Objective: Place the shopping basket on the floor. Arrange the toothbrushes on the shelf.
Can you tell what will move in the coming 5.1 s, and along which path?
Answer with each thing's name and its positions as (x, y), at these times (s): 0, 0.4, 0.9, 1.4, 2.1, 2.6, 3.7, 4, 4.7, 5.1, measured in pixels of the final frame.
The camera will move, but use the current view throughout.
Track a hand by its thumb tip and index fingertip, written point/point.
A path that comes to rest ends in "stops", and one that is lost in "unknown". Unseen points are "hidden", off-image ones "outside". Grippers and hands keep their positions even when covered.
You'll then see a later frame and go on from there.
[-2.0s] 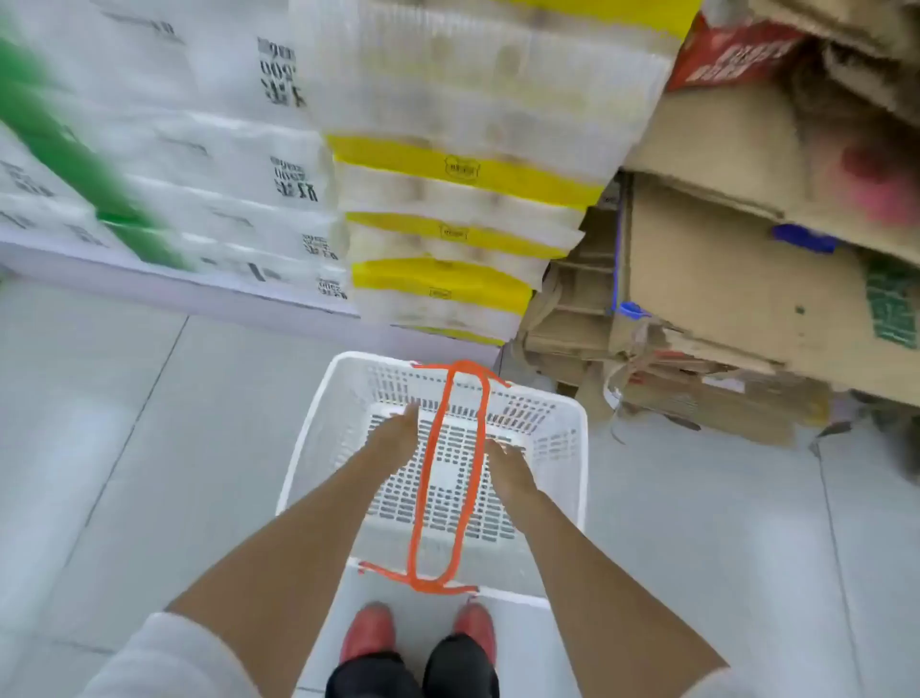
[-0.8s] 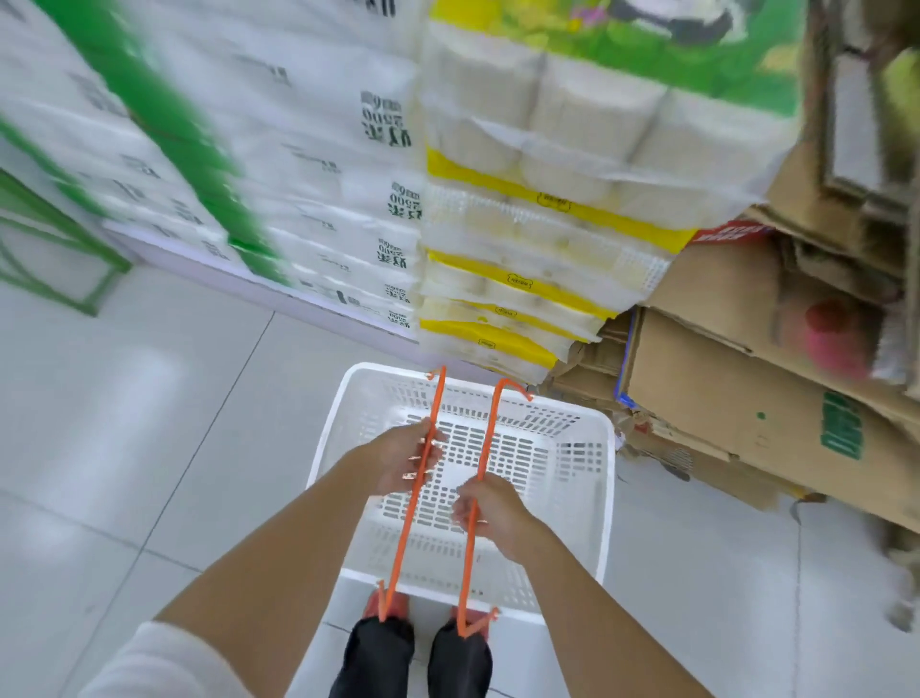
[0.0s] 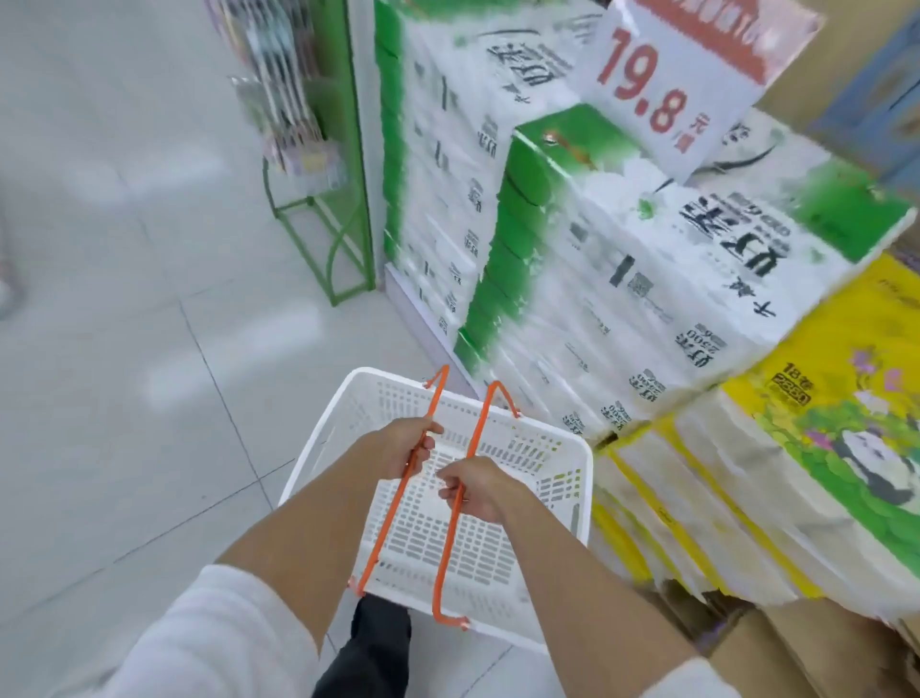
white shopping basket with orange handles: (438, 507) (344, 398) (262, 292) (174, 227) (102, 148) (95, 108) (159, 146) (170, 171) (177, 187) (177, 187)
left hand: (430, 425)/(438, 437) (308, 319)/(318, 325) (180, 219)/(188, 215) (73, 140)/(81, 132) outside/(3, 50) outside/(6, 3) (88, 79)/(92, 80) (103, 111)/(104, 109) (93, 98)/(94, 96) (87, 21)/(76, 9)
right hand: (439, 484)/(447, 480) (346, 359)/(350, 358) (249, 226)/(252, 221) (155, 142)/(158, 139) (76, 52)/(76, 53) (62, 7)/(75, 20) (141, 80)/(140, 80) (156, 102)/(159, 106) (156, 86)/(161, 84) (118, 9)/(117, 9)

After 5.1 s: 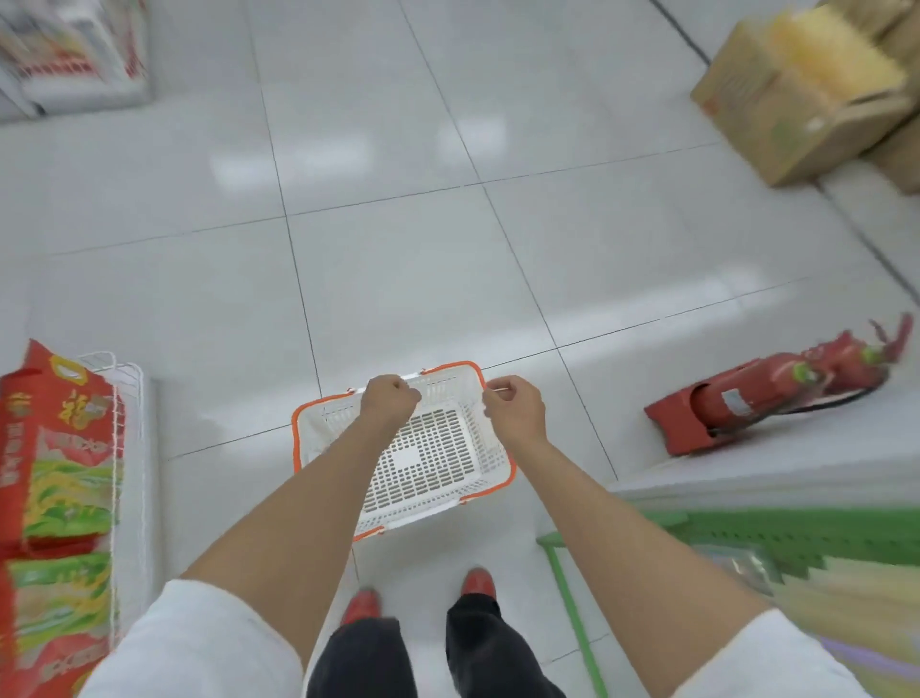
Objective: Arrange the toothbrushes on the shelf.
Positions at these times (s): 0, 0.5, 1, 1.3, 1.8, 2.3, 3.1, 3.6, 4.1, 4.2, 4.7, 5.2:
left hand: (412, 402)/(406, 401) (766, 449)/(757, 449) unknown
right hand: (489, 398)/(485, 392) outside unknown

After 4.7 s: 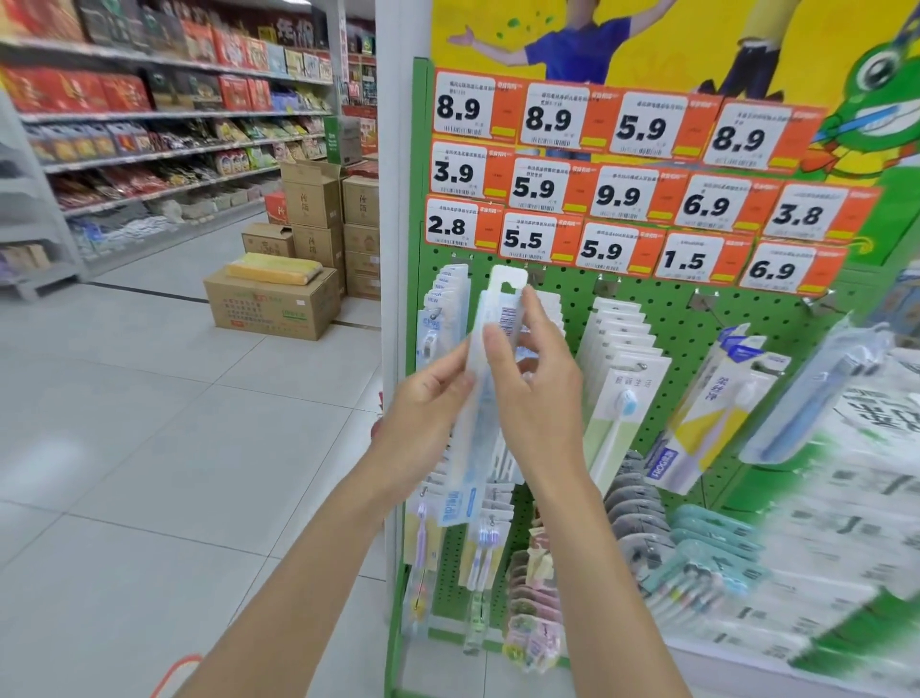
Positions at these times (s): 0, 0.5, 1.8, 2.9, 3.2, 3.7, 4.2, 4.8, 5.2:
blue-tipped toothbrush in light blue pack: hidden hidden hidden (479, 410) (473, 403) (486, 384) (466, 352) (461, 321) (447, 332)
left hand: (476, 370)/(492, 333) (413, 355)/(414, 331) (418, 339)/(424, 333) (452, 329)/(455, 313) (457, 339)/(461, 328) (469, 300)/(472, 292) (447, 263)/(452, 255) (445, 259)/(475, 238) (432, 273)/(453, 250)
right hand: (487, 328)/(527, 281) (473, 356)/(460, 362) (446, 293)/(448, 313) (504, 290)/(492, 298) (493, 297)/(486, 307) (499, 327)/(499, 360) (474, 364)/(467, 380) (466, 370)/(465, 341) (441, 427)/(433, 397)

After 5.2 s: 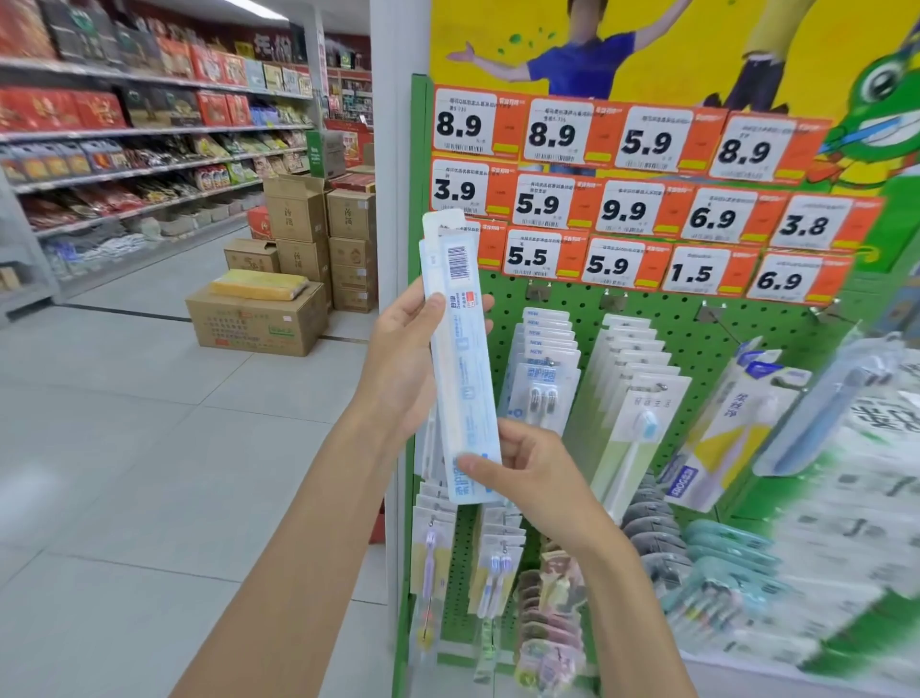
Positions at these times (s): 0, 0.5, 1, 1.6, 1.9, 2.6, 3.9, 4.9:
blue-tipped toothbrush in light blue pack: (461, 360) (456, 380) (483, 409) (500, 401) (486, 396) (483, 409) (461, 372) hidden
left hand: (443, 298)/(463, 273) (443, 314)/(468, 288) (472, 319)/(497, 290) (400, 336)/(410, 312) (431, 358)/(442, 346) (424, 360)/(442, 359) (436, 329)/(443, 316) (502, 292)/(512, 266)
right hand: (459, 462)/(449, 430) (463, 355)/(495, 339) (506, 296)/(505, 263) (521, 300)/(524, 285) (493, 306)/(493, 305) (467, 322)/(473, 321) (470, 309)/(464, 312) (544, 284)/(537, 279)

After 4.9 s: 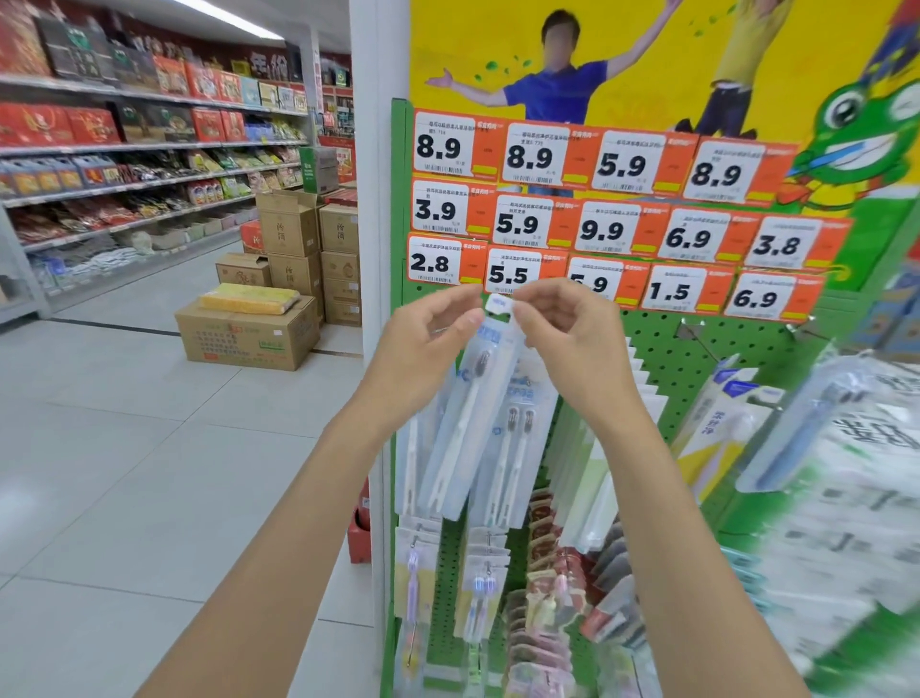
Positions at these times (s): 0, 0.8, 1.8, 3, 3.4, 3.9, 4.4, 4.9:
white toothbrush in light blue pack: (469, 410) (494, 385) (464, 352) (483, 394) (466, 411) (454, 405) (414, 407) hidden
left hand: (477, 313)/(488, 286) (477, 271)/(478, 266) (451, 275)/(477, 256) (413, 316)/(432, 280) (401, 354)/(420, 338) (412, 349)/(418, 350) stops
right hand: (519, 305)/(511, 300) (496, 363)/(492, 375) (476, 418)/(460, 389) (530, 306)/(509, 275) (481, 329)/(462, 305) (465, 331)/(451, 316) (447, 338)/(437, 328) (459, 313)/(448, 311)

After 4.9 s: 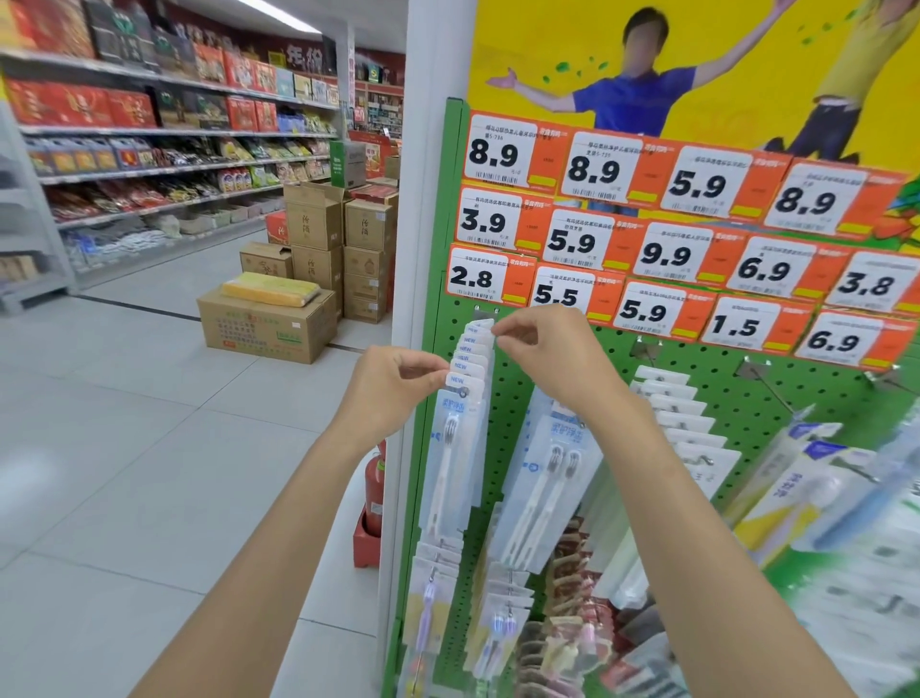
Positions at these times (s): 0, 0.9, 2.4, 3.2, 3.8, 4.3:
green-tipped toothbrush in light blue pack: hidden (508, 443) (516, 392) (516, 367) (530, 491) (551, 644)
left hand: (452, 374)/(455, 367) (438, 333)/(446, 326) (468, 271)/(475, 264) (520, 325)/(543, 289) (521, 444)/(536, 406) (558, 588)/(545, 527)
right hand: (504, 336)/(491, 332) (540, 353)/(538, 345) (527, 440)/(512, 402) (503, 475)/(481, 448) (508, 578)/(499, 539) (543, 560)/(538, 527)

